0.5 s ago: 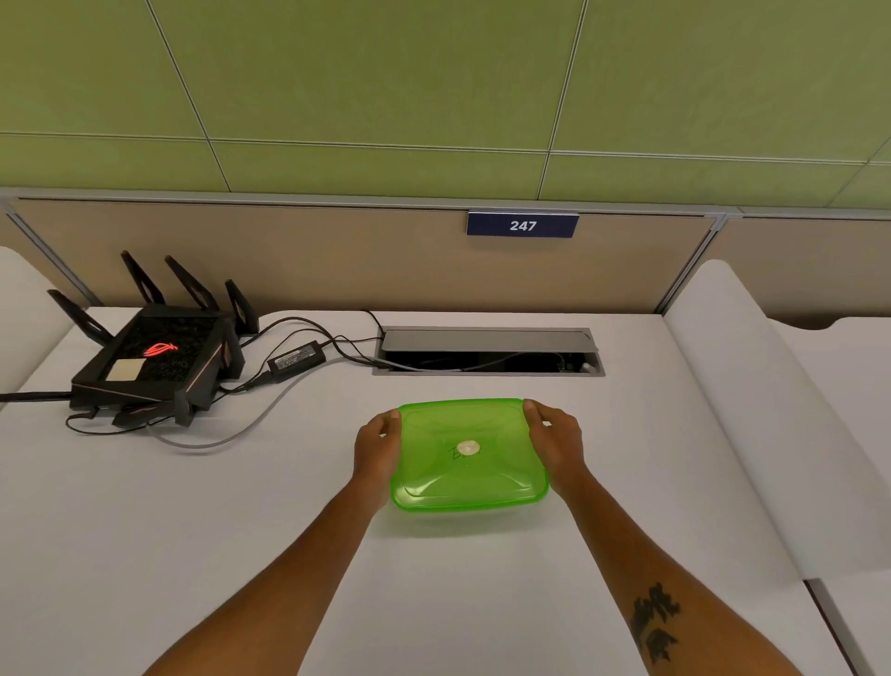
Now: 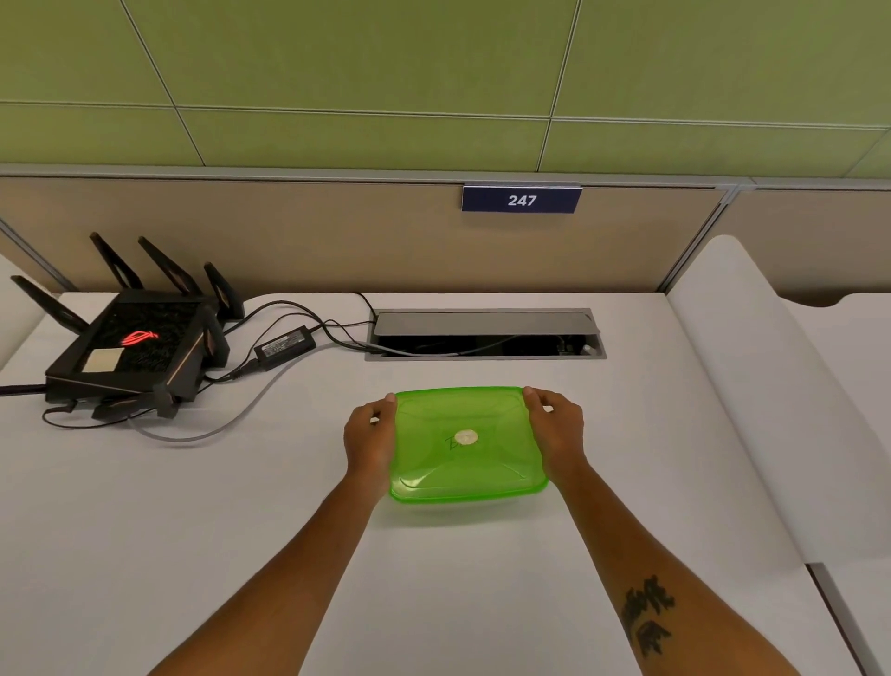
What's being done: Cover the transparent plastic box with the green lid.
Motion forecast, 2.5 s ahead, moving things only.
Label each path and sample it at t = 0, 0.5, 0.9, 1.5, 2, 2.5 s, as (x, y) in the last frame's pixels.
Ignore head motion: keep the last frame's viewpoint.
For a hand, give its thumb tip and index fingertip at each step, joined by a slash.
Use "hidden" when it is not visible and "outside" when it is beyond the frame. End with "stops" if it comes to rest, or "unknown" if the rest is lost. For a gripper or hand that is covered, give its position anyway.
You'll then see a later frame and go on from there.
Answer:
green plastic lid: (466, 443) (466, 444) (465, 444) (464, 447) (463, 448) (432, 421)
transparent plastic box: (466, 478) (466, 478) (466, 478) (466, 478) (463, 483) (433, 455)
left hand: (391, 397)/(396, 408) (386, 398)/(390, 429) (388, 397)/(392, 416) (385, 436)/(380, 450) (379, 441)/(389, 442) (356, 430)/(363, 454)
right hand: (530, 391)/(525, 394) (529, 390)/(526, 395) (528, 391)/(525, 395) (541, 427)/(546, 472) (533, 425)/(550, 476) (509, 426)/(506, 438)

